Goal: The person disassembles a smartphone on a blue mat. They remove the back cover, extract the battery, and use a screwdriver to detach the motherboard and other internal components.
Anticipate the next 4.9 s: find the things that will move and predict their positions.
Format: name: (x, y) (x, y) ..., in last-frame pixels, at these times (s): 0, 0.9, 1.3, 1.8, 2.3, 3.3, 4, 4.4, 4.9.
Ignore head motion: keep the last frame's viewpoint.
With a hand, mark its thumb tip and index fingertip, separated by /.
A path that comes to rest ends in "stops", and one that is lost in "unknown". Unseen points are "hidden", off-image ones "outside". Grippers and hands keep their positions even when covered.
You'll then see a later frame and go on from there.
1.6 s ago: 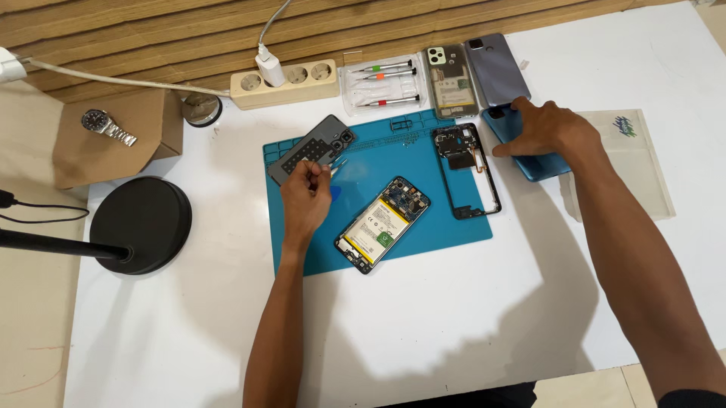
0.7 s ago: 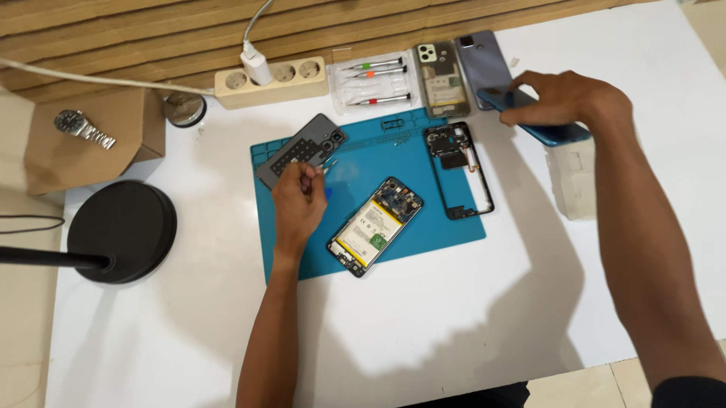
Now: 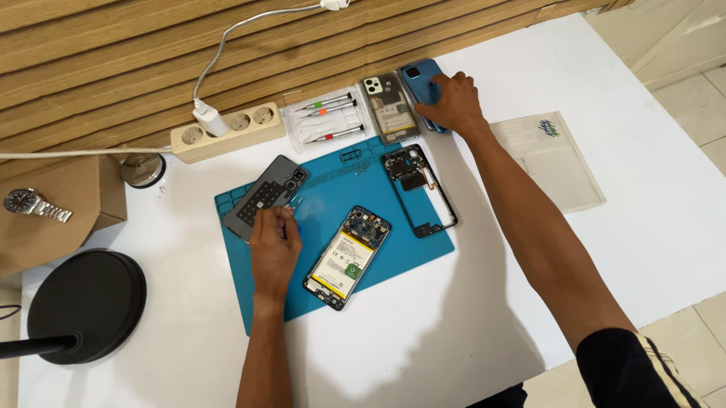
opened smartphone with exposed motherboard: (347, 257) (354, 250) (354, 248) (349, 253) (353, 252) (346, 211) (350, 211) (353, 212) (346, 210)
white and yellow phone battery: (343, 265) (348, 258) (350, 255) (346, 261) (348, 256) (350, 224) (355, 223) (358, 226) (352, 222)
left hand: (290, 213)/(288, 215) (287, 207)/(269, 209) (298, 209)/(284, 201) (291, 220)/(275, 208) (363, 270)/(325, 231) (348, 221)/(336, 200) (353, 229)/(334, 199) (356, 229)/(338, 199) (351, 226)/(332, 198)
right hand: (409, 107)/(429, 74) (369, 227)/(365, 198) (378, 243)/(378, 207) (365, 292)/(380, 209) (364, 288)/(379, 208) (373, 235)/(368, 210) (378, 236)/(376, 210) (363, 203)/(372, 180) (369, 187)/(362, 178)

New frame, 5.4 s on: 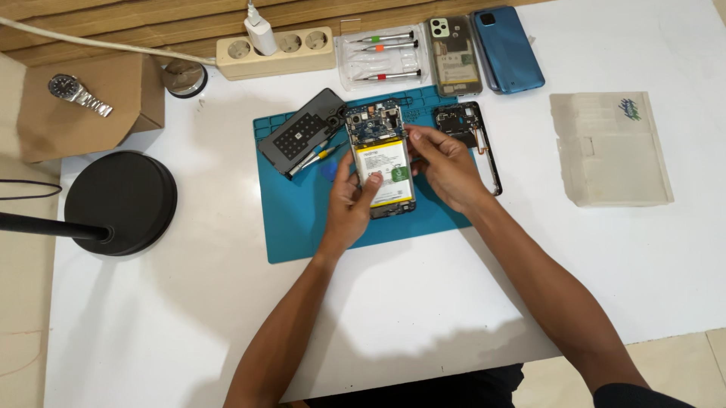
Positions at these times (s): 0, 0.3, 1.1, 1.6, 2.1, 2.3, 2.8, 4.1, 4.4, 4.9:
opened smartphone with exposed motherboard: (381, 159) (296, 140) (291, 143) (289, 144) (291, 144) (290, 145) (313, 148) (324, 144) stops
white and yellow phone battery: (383, 172) (303, 157) (300, 160) (297, 161) (300, 161) (299, 162) (321, 159) (332, 158) stops
blue plastic pry pick: (329, 170) hidden hidden hidden hidden hidden (359, 139) (364, 155) stops
left hand: (379, 175)/(367, 143) (292, 158)/(283, 128) (283, 164)/(275, 129) (283, 167)/(273, 134) (287, 166)/(273, 133) (287, 164)/(273, 131) (324, 157)/(299, 135) (336, 159)/(309, 130) (336, 155)/(309, 127) (369, 176)/(308, 130)
right hand: (415, 136)/(399, 131) (382, 166)/(377, 157) (339, 190)/(331, 162) (339, 192)/(329, 163) (337, 191)/(335, 156) (337, 191)/(334, 165) (355, 140)/(348, 138) (360, 155)/(361, 159) (360, 157)/(364, 157) (355, 160)/(358, 163)

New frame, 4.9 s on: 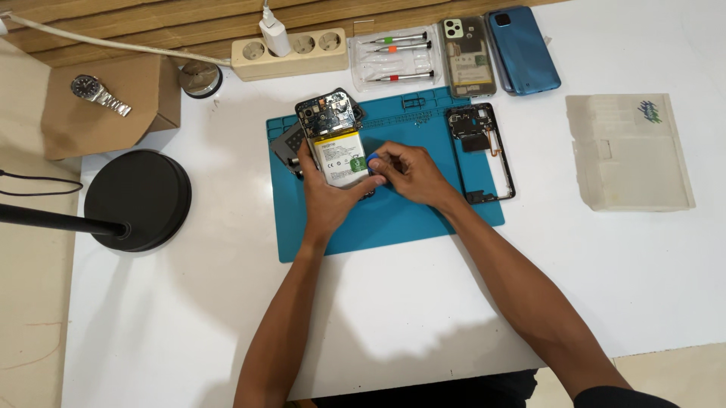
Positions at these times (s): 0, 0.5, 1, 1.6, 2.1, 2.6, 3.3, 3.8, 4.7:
white and yellow phone battery: (341, 160) (333, 159) (335, 161) (352, 158) (418, 121) (439, 163) (432, 167) stops
blue plastic pry pick: (373, 160) (395, 139) (398, 143) (402, 148) stops
black phone midframe: (481, 153) (481, 153) (481, 153) (481, 153) (481, 153) (481, 153) (481, 153) (478, 154) (497, 151)
left hand: (380, 176)/(320, 130) (368, 175)/(319, 135) (370, 176)/(324, 133) (333, 156)/(323, 129) (317, 152)/(308, 131) (321, 154)/(313, 133) (329, 158)/(323, 134) (332, 157)/(322, 131) (338, 159)/(329, 131)
right hand: (366, 161)/(369, 164) (395, 142)/(396, 144) (373, 154)/(378, 154) (363, 158)/(376, 163) (429, 113)/(433, 118) (445, 160)/(455, 159) (442, 166)/(452, 169) (456, 169)/(467, 153) (477, 171)/(483, 163)

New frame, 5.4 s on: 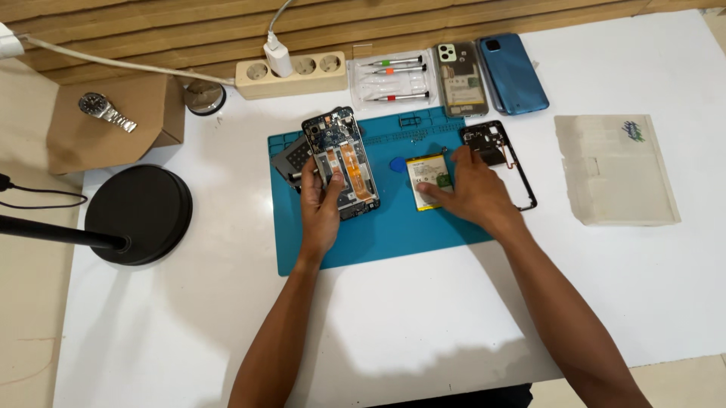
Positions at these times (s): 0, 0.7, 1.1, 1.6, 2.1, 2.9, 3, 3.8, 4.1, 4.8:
opened smartphone with exposed motherboard: (341, 164) (329, 168) (340, 172) (359, 179) (352, 177) (357, 174) (356, 173) (370, 176) (371, 176) (373, 181)
silver screwdriver with red band: (398, 97) (398, 97) (398, 97) (398, 97) (398, 97) (401, 98) (401, 90) (414, 161) (389, 189) (386, 195)
left hand: (339, 173)/(326, 146) (324, 174)/(314, 151) (342, 176)/(327, 155) (355, 172)/(350, 160) (344, 164)/(339, 151) (350, 165)/(345, 149) (351, 165)/(347, 149) (368, 176)/(357, 160) (369, 181)/(358, 162) (372, 190)/(364, 170)
right hand: (419, 189)/(459, 158) (420, 204)/(457, 155) (425, 199)/(463, 157) (382, 203)/(388, 204) (399, 95)/(396, 92) (405, 99)/(409, 98) (408, 92)/(407, 92) (422, 161)/(417, 158) (381, 187)/(390, 184) (371, 191)/(389, 191)

